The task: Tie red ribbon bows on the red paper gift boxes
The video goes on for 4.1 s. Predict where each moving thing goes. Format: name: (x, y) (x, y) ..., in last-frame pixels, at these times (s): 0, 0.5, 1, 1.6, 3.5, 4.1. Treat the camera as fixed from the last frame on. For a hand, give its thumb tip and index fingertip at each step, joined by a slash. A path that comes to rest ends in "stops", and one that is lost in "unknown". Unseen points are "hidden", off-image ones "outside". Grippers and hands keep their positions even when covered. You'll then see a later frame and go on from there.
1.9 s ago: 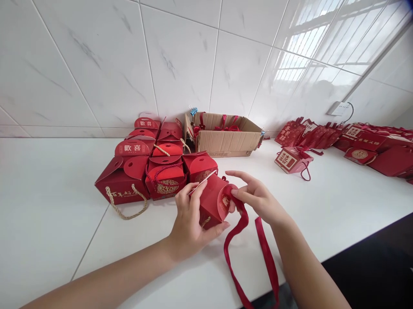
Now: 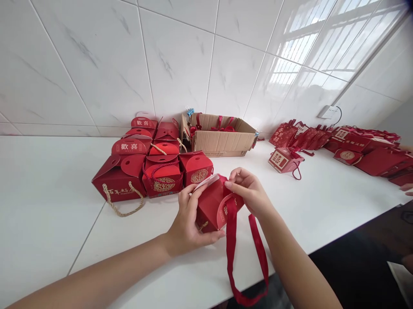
small red gift box with rope handles: (216, 206) (215, 208) (215, 213) (216, 216) (216, 216) (212, 216)
red satin ribbon: (231, 253) (231, 245) (236, 246) (251, 274) (184, 165) (186, 192)
left hand: (226, 233)/(210, 182) (225, 240)/(209, 184) (220, 239)/(211, 203) (219, 171)/(207, 184) (65, 50)/(80, 38) (198, 139)/(194, 141)
right hand: (227, 182)/(232, 182) (221, 185)/(228, 183) (222, 188)/(228, 183) (243, 178)/(244, 174) (260, 196)/(259, 196) (230, 195)/(216, 189)

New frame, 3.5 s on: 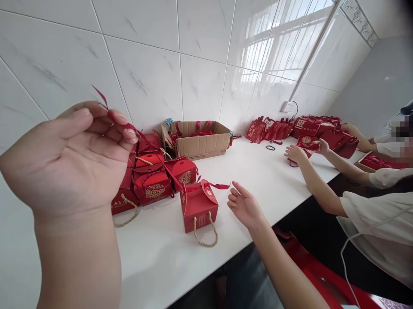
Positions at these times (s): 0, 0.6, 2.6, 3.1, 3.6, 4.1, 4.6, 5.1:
red satin ribbon: (168, 170) (174, 191) (172, 193) (169, 191) (205, 154) (173, 165) (185, 159) (191, 141)
left hand: (82, 114)/(95, 109) (175, 152)/(173, 152) (155, 160)/(163, 156) unknown
right hand: (234, 185)/(234, 185) (210, 188)/(199, 186) (226, 189)/(215, 192) (219, 175)/(222, 179) (205, 127)/(198, 128) (187, 149)/(180, 154) (192, 135)/(183, 154) (193, 135)/(192, 148)

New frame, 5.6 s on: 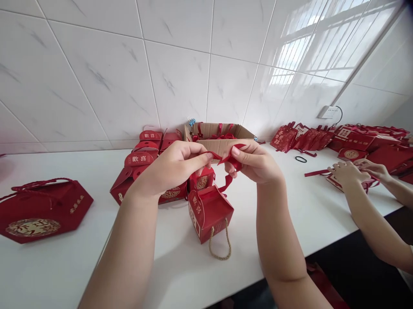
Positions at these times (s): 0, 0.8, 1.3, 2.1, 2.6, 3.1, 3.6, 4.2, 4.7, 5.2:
small red gift box with rope handles: (210, 213) (210, 213) (210, 213) (210, 213) (212, 222) (206, 231) (210, 232) stops
red satin ribbon: (223, 163) (213, 158) (217, 150) (204, 191) (216, 196) (216, 200) (212, 204) (210, 202) (215, 203) (212, 204)
left hand: (215, 156)/(200, 172) (211, 158)/(216, 157) (192, 145)/(193, 138) (160, 196)/(152, 192) (196, 197)/(194, 207) (194, 212)/(184, 214) (205, 217)/(192, 202) (178, 189)/(181, 196) (169, 191)/(168, 195) (166, 194)/(170, 194)
right hand: (232, 149)/(226, 161) (223, 149)/(213, 153) (241, 130)/(230, 138) (240, 174)/(241, 182) (231, 192)/(233, 200) (258, 192)/(256, 201) (246, 196)/(247, 209) (254, 197)/(254, 207) (274, 199)/(269, 205) (277, 213)/(273, 219)

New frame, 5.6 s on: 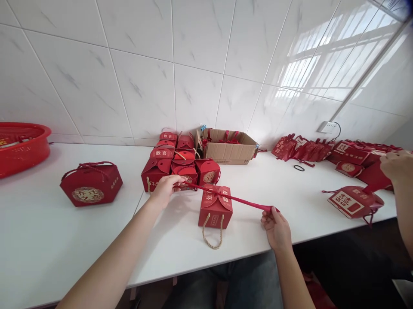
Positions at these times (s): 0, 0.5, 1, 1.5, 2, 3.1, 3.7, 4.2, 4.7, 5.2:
red satin ribbon: (216, 193) (217, 191) (220, 193) (216, 193) (218, 192) (218, 192) (223, 186) (226, 178) (221, 193) (224, 192)
left hand: (184, 179)/(186, 180) (182, 178)/(185, 180) (205, 187)/(198, 184) (217, 196)/(213, 186) (199, 177)/(201, 184) (177, 170)/(169, 179) (215, 139)/(210, 137) (233, 136)/(229, 138) (185, 147)/(184, 139) (220, 191)/(215, 192)
right hand: (271, 206)/(269, 211) (274, 208)/(274, 212) (256, 196)/(264, 185) (222, 199)/(219, 179) (239, 192)/(233, 187) (270, 199)/(269, 201) (265, 152)/(255, 148) (250, 134)/(246, 140) (273, 157)/(274, 160) (226, 195)/(228, 198)

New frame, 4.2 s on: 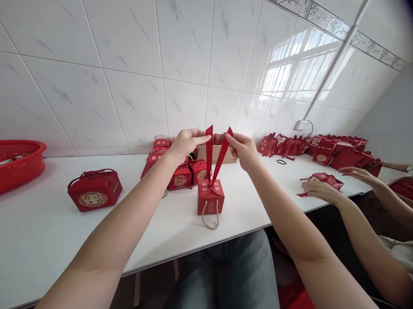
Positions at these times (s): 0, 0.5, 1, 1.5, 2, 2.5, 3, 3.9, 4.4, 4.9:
red satin ribbon: (212, 170) (211, 184) (213, 185) (214, 187) (217, 180) (218, 178) (219, 177) (217, 183) (217, 182) (211, 181)
left hand: (214, 138)/(211, 140) (178, 150)/(177, 144) (210, 185)/(206, 186) (210, 185)/(205, 188) (208, 186)/(204, 188) (220, 178)/(212, 181) (220, 182)/(210, 181) (213, 174)/(212, 177) (215, 177)/(212, 177) (201, 181)/(201, 185)
right hand: (226, 135)/(225, 140) (248, 152)/(250, 155) (215, 187)/(217, 189) (218, 188)/(225, 191) (223, 176)/(221, 178) (221, 176)/(217, 176) (221, 178)/(218, 175) (215, 185)/(211, 181) (216, 179)/(215, 183) (213, 183)/(211, 185)

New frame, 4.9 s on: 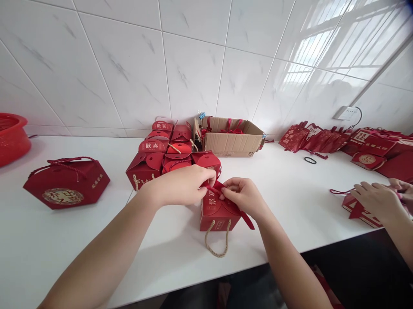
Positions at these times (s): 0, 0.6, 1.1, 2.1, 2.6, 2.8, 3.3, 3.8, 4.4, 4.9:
small red gift box with rope handles: (219, 211) (219, 211) (218, 217) (217, 217) (216, 220) (215, 218) (214, 218) (215, 217) (215, 220) (219, 220)
red satin ribbon: (220, 190) (219, 184) (222, 192) (220, 196) (216, 198) (217, 195) (221, 201) (224, 203) (225, 208) (223, 209)
left hand: (204, 190)/(204, 197) (217, 177)/(213, 175) (222, 198)/(215, 197) (216, 199)/(220, 198) (214, 197)/(220, 199) (215, 195)/(215, 187) (219, 206)/(220, 205) (217, 205)/(218, 204) (213, 204)/(215, 204) (213, 201)/(212, 206)
right hand: (222, 191)/(219, 193) (220, 193)/(219, 201) (223, 197)/(228, 193) (224, 201)/(219, 201) (217, 203)/(218, 213) (218, 200)/(214, 205) (220, 204)/(214, 209) (230, 198)/(229, 185) (231, 192)/(222, 181) (226, 198)/(216, 201)

